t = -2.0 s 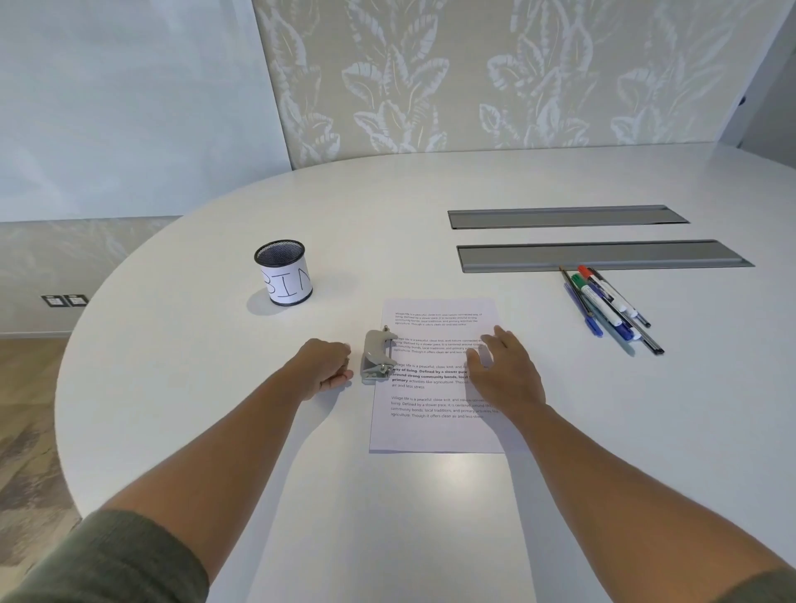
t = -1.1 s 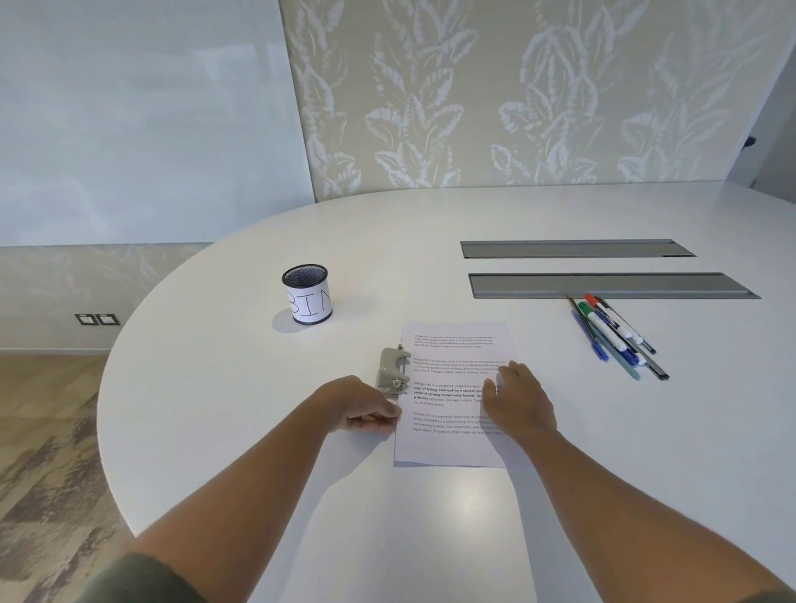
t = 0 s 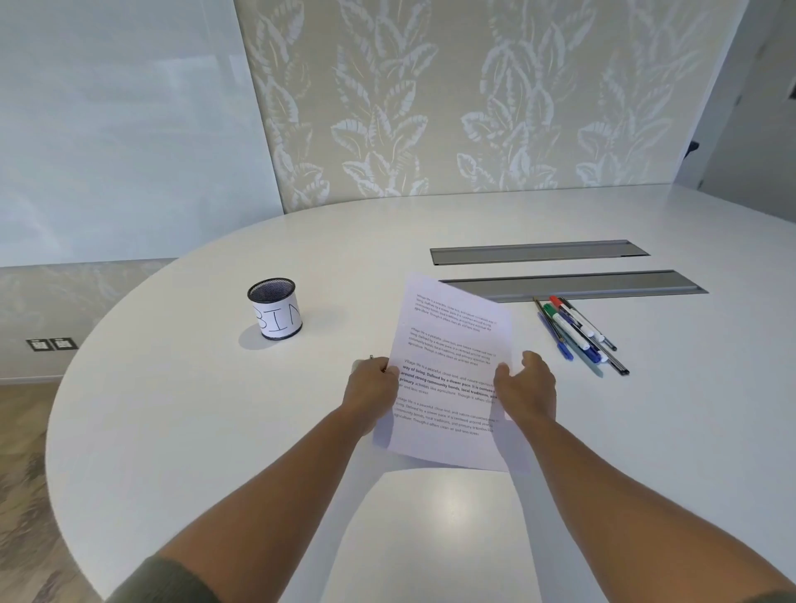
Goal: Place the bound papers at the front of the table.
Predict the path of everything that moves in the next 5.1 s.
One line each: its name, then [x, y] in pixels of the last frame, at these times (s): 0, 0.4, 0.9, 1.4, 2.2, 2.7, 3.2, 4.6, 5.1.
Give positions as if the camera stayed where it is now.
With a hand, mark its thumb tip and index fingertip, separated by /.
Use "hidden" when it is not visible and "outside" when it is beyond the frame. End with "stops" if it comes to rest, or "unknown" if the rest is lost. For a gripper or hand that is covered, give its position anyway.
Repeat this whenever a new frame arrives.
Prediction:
printed white papers: [448, 373] [445, 354] [446, 348] [445, 352] [453, 276] [461, 292] [464, 301] [416, 272] [405, 278]
left hand: [388, 369]/[395, 389] [378, 356]/[387, 372] [383, 346]/[389, 347] [378, 305]/[381, 313] [413, 288]/[412, 285] [412, 329]/[415, 323] [417, 368]/[418, 360] [379, 310]/[384, 302] [369, 311]/[375, 305]
right hand: [503, 365]/[524, 353] [498, 358]/[504, 355] [506, 353]/[505, 343] [502, 352]/[503, 343] [507, 290]/[510, 278] [508, 341]/[509, 332] [515, 386]/[512, 378] [476, 318]/[467, 312] [459, 313]/[450, 311]

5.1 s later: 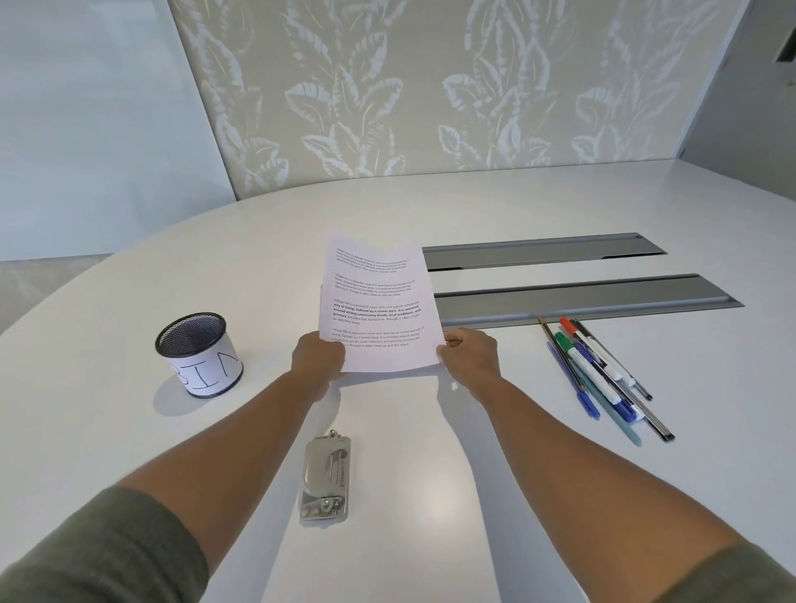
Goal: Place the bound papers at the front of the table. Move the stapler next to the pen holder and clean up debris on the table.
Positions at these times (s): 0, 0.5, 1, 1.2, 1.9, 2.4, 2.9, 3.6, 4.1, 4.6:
printed white papers: [378, 306] [369, 317] [365, 323] stops
silver metal stapler: [326, 477] [326, 477] [326, 477] [326, 477] [326, 477] [326, 477] [325, 480] [305, 479] [218, 497] [133, 543]
left hand: [331, 352]/[340, 339] [321, 357]/[327, 349] [318, 360]/[324, 359] [313, 361]/[304, 357] [305, 391]/[295, 381] [302, 434]/[299, 476] [313, 451]/[303, 485] [289, 456]/[288, 472] [201, 466]/[200, 484] [110, 526]/[122, 536]
right hand: [450, 352]/[438, 348] [439, 360]/[443, 357] [436, 360]/[449, 354] [437, 362]/[451, 362] [418, 400]/[426, 383] [405, 462]/[408, 439] [403, 483]/[404, 464] stops

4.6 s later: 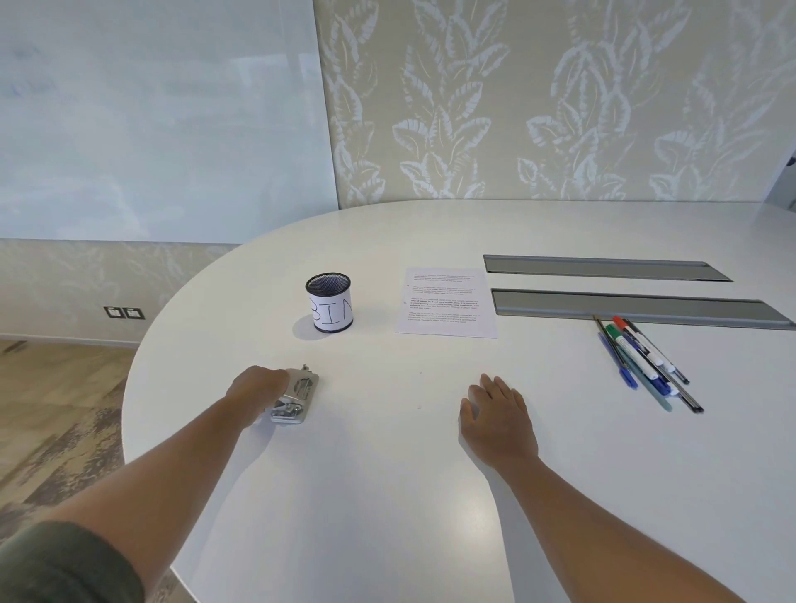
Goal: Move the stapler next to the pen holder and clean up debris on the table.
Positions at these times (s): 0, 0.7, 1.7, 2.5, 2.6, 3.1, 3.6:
left hand: [278, 386]/[281, 396] [347, 362]/[343, 361] [413, 404]/[412, 412] [407, 396]/[401, 409] [407, 396]/[403, 408] [394, 365]/[393, 376] [353, 298]/[357, 304]
right hand: [469, 402]/[470, 394] [455, 393]/[454, 398] [441, 362]/[440, 360] [427, 370]/[428, 376] [425, 370]/[428, 375] [412, 355]/[412, 357] [374, 302]/[372, 311]

